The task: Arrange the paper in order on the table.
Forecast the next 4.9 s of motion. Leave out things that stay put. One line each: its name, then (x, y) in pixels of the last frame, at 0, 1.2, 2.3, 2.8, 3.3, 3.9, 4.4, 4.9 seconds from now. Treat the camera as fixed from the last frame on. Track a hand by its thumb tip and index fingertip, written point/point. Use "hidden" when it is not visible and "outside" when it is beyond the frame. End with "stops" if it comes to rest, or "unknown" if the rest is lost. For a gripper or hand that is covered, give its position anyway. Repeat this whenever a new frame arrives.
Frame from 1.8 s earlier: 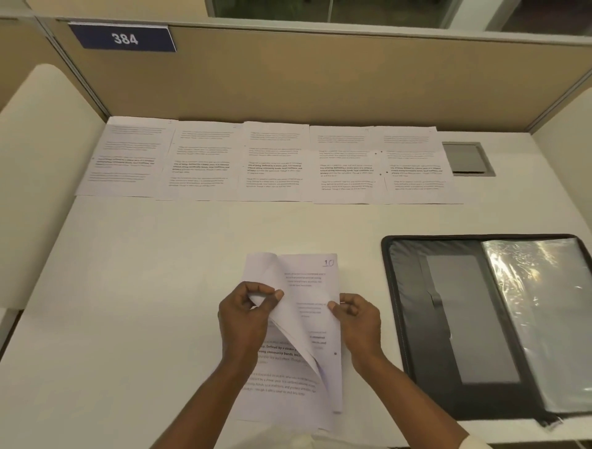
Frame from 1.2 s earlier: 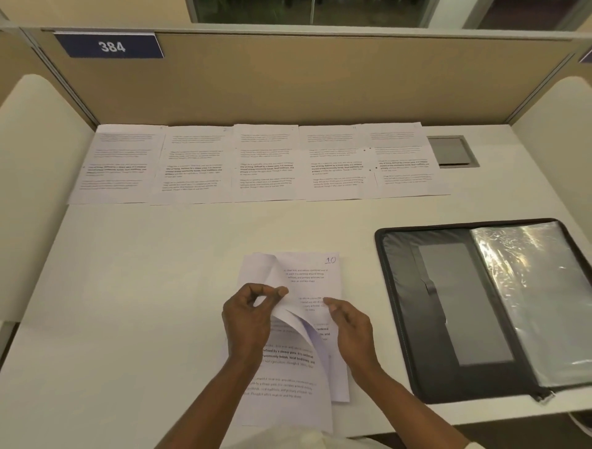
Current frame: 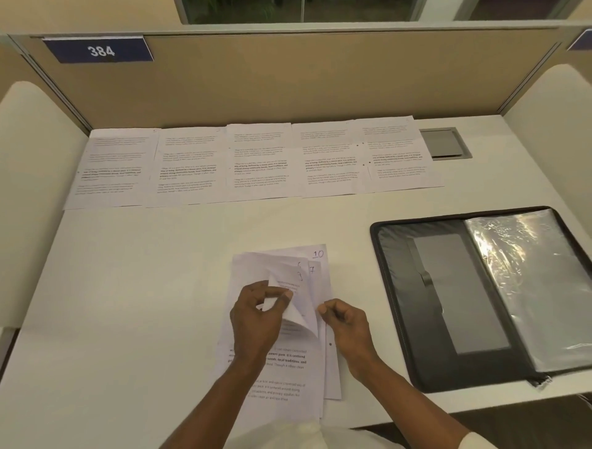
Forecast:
printed sheet numbered 6: hidden hidden (346, 317) (445, 245) hidden hidden hidden (457, 151)
printed sheet numbered 8: (276, 347) (260, 342) (275, 341) (273, 317) (279, 289) (286, 257) stops
left hand: (289, 293)/(286, 291) (292, 301)/(286, 307) (302, 326)/(272, 302) (310, 328)/(277, 307) unknown
right hand: (320, 304)/(317, 317) (303, 304)/(303, 310) (365, 290)/(375, 296) (492, 221)/(498, 223) unknown

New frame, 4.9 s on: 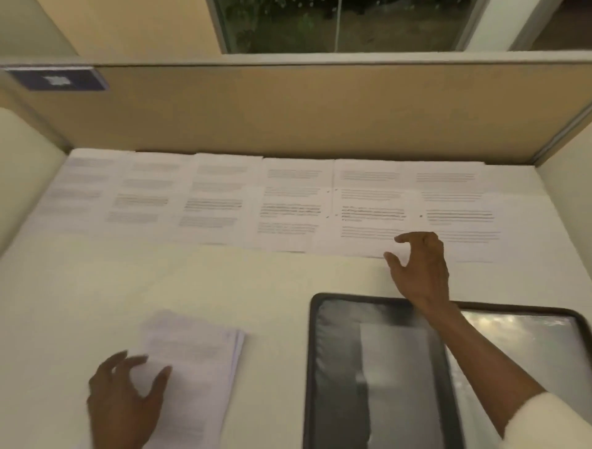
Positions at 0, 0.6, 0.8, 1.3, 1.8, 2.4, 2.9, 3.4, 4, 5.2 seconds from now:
printed sheet numbered 7: hidden hidden hidden hidden hidden hidden (229, 376) (229, 376) (208, 405) outside
printed sheet numbered 8: (180, 393) (177, 417) (172, 418) (185, 425) (184, 427) (167, 448) outside outside outside (82, 421)
printed sheet numbered 9: hidden hidden hidden hidden hidden hidden (208, 347) (211, 349) (176, 388) hidden

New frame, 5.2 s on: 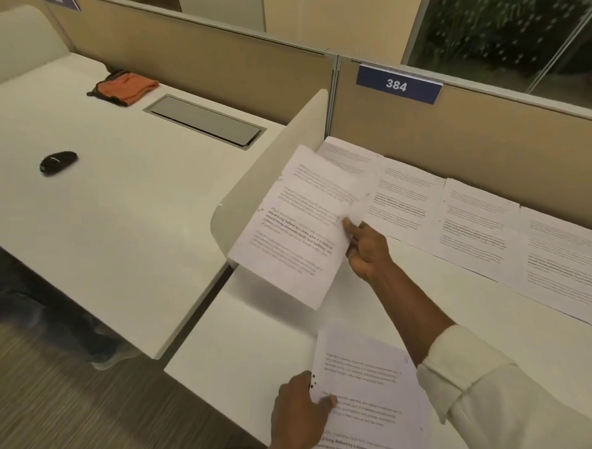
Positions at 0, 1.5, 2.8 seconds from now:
printed sheet numbered 7: (296, 227) (295, 247) (295, 247)
printed sheet numbered 8: (365, 398) (359, 380) (363, 371)
printed sheet numbered 9: hidden (428, 357) (304, 353)
left hand: (332, 390)/(320, 384) (322, 362)/(323, 344) (336, 343)/(323, 334)
right hand: (341, 222)/(342, 220) (441, 297)/(428, 310) (400, 337)/(400, 361)

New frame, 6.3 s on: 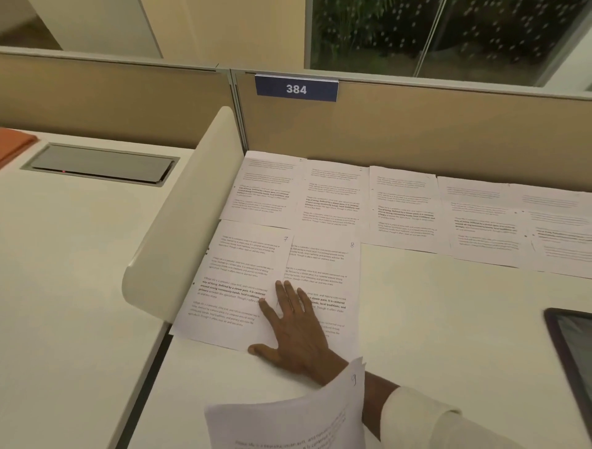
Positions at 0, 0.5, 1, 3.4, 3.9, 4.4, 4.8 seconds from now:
printed sheet numbered 9: hidden hidden (322, 401) (405, 312) (404, 306) stops
printed sheet numbered 10: hidden hidden hidden hidden (358, 371) (446, 380) (511, 343)
right hand: (251, 344)/(265, 298) (252, 340)/(262, 293) (353, 331)/(350, 339) (441, 301)/(461, 301) (449, 337)/(442, 330) (501, 380)/(509, 366) (561, 342)/(582, 327)

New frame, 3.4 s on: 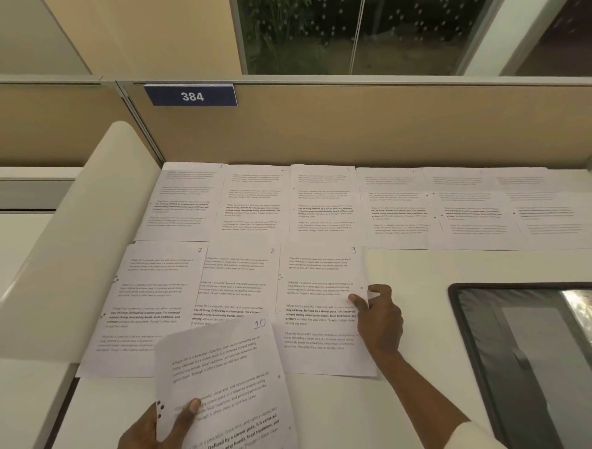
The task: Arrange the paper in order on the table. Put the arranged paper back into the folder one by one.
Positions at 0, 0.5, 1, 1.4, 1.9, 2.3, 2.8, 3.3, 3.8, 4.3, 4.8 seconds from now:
printed sheet numbered 10: hidden (261, 382) (345, 375) (411, 326) (415, 310) (415, 312) (413, 313) (412, 295) stops
right hand: (354, 294)/(373, 291) (340, 335)/(342, 327) (390, 367)/(400, 351) (451, 318)/(468, 302) (456, 314)/(465, 299) (456, 316)/(467, 298) (454, 320)/(466, 298) (458, 319)/(474, 301) (391, 350)/(395, 336) (266, 315)/(269, 311) (199, 228)/(203, 223)

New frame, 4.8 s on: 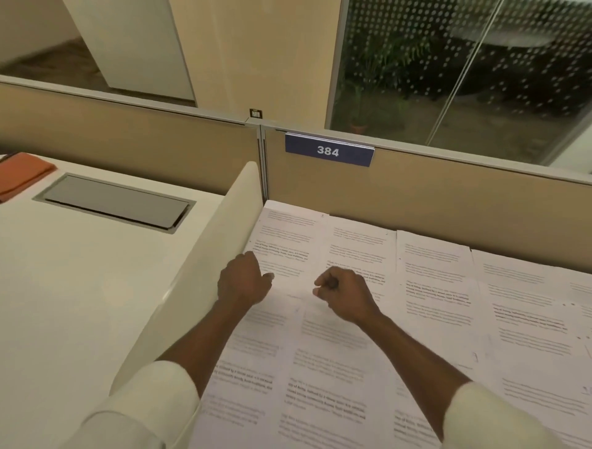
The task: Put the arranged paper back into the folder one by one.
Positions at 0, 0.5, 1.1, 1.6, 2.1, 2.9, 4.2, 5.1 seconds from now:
printed sheet numbered 1: (284, 248) (284, 248) (288, 252) (286, 250) (285, 246) (295, 231) outside outside
left hand: (273, 273)/(255, 267) (286, 257)/(255, 245) (288, 262)/(251, 243) (288, 259)/(256, 245) (289, 259)/(257, 249) (291, 237)/(248, 214) outside outside
right hand: (313, 292)/(319, 288) (304, 229)/(321, 210) (299, 239)/(312, 213) (289, 227)/(311, 217) (283, 215)/(301, 207) (319, 204)/(326, 205) outside outside

